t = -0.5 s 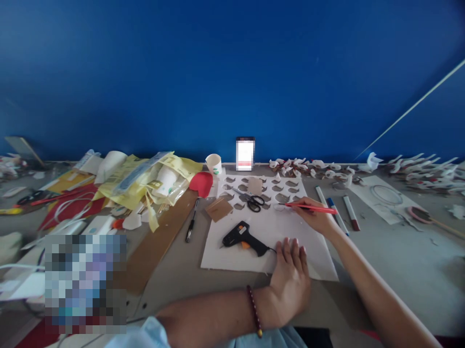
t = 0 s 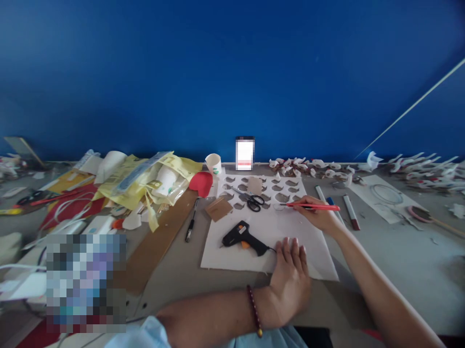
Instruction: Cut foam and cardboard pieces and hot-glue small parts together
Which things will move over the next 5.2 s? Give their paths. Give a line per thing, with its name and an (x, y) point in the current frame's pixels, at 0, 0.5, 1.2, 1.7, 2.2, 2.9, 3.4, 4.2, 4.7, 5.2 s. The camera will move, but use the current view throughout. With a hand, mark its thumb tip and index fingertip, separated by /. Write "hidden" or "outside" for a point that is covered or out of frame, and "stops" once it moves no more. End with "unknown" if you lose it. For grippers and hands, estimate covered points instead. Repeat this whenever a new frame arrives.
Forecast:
red utility knife: (313, 206) (314, 205) (304, 194) (311, 194) (312, 196) (308, 185) (302, 188) (299, 188) (297, 187) (296, 186)
right hand: (293, 205)/(293, 206) (295, 204)/(295, 206) (290, 200)/(291, 202) (293, 198)/(294, 199) (294, 199)/(293, 201) (291, 181)/(298, 193) (284, 187)/(289, 195) (283, 187)/(288, 197) stops

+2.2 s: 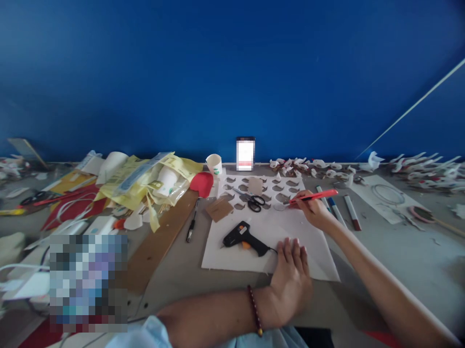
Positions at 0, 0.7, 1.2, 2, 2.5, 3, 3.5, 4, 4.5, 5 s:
red utility knife: (313, 196) (309, 185) (303, 188) (300, 189) (297, 187) (297, 186) (296, 186) (297, 186) (299, 187) (301, 187)
right hand: (294, 200)/(294, 202) (291, 181)/(298, 193) (285, 187)/(290, 195) (283, 188)/(289, 197) (282, 188)/(288, 197) (281, 188)/(287, 197) (281, 187)/(287, 197) (283, 187)/(288, 197) (286, 187)/(290, 197) (290, 187)/(291, 197)

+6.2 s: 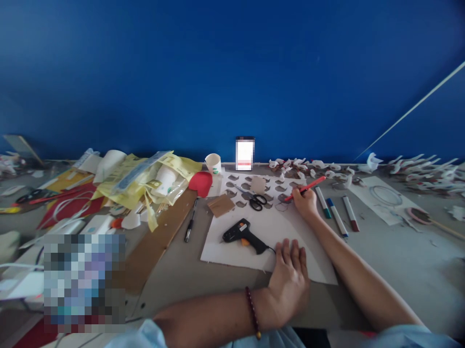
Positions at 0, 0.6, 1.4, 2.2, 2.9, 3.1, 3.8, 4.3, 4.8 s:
red utility knife: (305, 189) (308, 189) (302, 189) (307, 188) (311, 187) (314, 187) (312, 190) (299, 197) (291, 200)
left hand: (302, 275)/(303, 249) (303, 275)/(303, 249) (303, 275)/(303, 249) (304, 276)/(303, 250) outside/(342, 337) outside/(324, 344) (332, 329)/(326, 302) (309, 289)/(307, 264) (310, 290)/(307, 264)
right hand: (295, 189)/(295, 196) (293, 187)/(296, 196) (287, 189)/(291, 199) (295, 187)/(297, 195) (297, 183)/(301, 192) (298, 182)/(300, 193) (293, 186)/(297, 186) (289, 194)/(284, 190) (287, 199)/(281, 196)

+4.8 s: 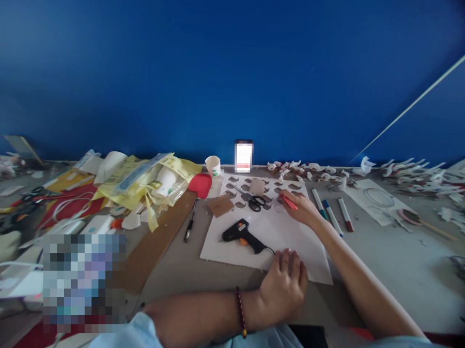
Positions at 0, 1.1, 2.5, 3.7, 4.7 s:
red utility knife: (288, 201) (284, 202) (289, 213) stops
right hand: (284, 201)/(278, 197) (274, 198)/(272, 195) (280, 208)/(278, 205) (278, 209)/(279, 204) (281, 205)/(278, 204)

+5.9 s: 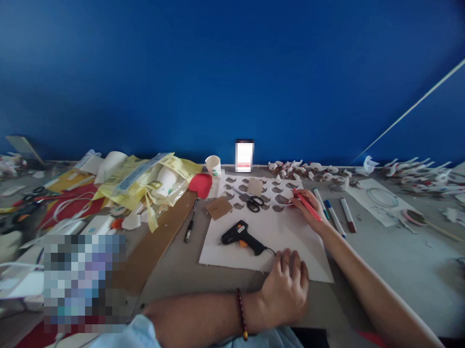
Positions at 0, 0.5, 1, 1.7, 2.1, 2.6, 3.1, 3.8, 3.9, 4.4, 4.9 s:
red utility knife: (307, 205) (308, 205) (306, 219) (292, 235) (286, 238) (284, 243) (286, 243) (284, 215) (281, 210) (275, 229) (263, 229)
small white foam cutout: (288, 194) (286, 194) (281, 205) (267, 221) (265, 223) (263, 227) (266, 223) (251, 211) (247, 209) (245, 209) (247, 212)
left hand: (310, 293)/(304, 262) (315, 291)/(305, 271) (272, 224)/(269, 214) (256, 226)/(260, 225) (256, 229)/(259, 226) (255, 232)/(260, 232) (264, 228)/(263, 220) (250, 215)/(245, 211) (247, 213)/(241, 209) (242, 211)/(238, 207) (244, 212)/(242, 210)
right hand: (291, 199)/(293, 194) (288, 200)/(291, 192) (281, 213)/(284, 207) (272, 226)/(275, 213) (272, 226)/(272, 223) (272, 230)/(269, 228) (276, 229)/(269, 228) (286, 214)/(296, 191) (278, 218)/(290, 196) (268, 230)/(266, 226) (266, 231)/(259, 230)

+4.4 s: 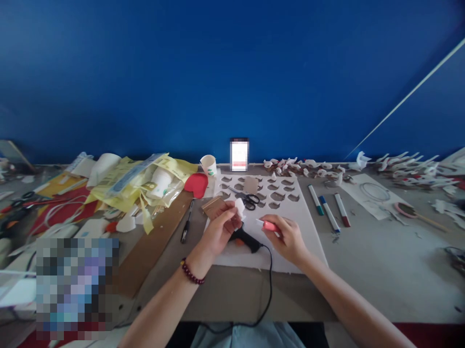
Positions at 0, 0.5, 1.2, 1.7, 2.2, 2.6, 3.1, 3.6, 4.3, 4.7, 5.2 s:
red utility knife: (270, 226) (258, 227) (258, 225) (258, 225) (258, 226) (258, 225) (269, 221) (274, 222) (317, 207) (293, 209) (261, 220)
small white foam cutout: (240, 208) (242, 211) (244, 211) (245, 212) (244, 213) (245, 213) (242, 207) (255, 221) (249, 215) (246, 213) (246, 211)
left hand: (237, 209)/(233, 206) (239, 211)/(237, 209) (241, 213)/(239, 208) (242, 213)/(240, 210) (243, 215)/(241, 211) (242, 215)/(240, 210) (241, 211)/(237, 206) (256, 224)/(251, 219) (249, 217)/(245, 213) (246, 216)/(243, 208) (243, 216)/(241, 206)
right hand: (263, 228)/(261, 224) (261, 228)/(255, 228) (262, 227)/(255, 220) (262, 228)/(255, 219) (262, 228)/(255, 220) (262, 228)/(255, 219) (268, 220)/(259, 221) (257, 225)/(260, 227) (323, 189)/(315, 204) (295, 196)/(281, 200) (264, 224)/(256, 218)

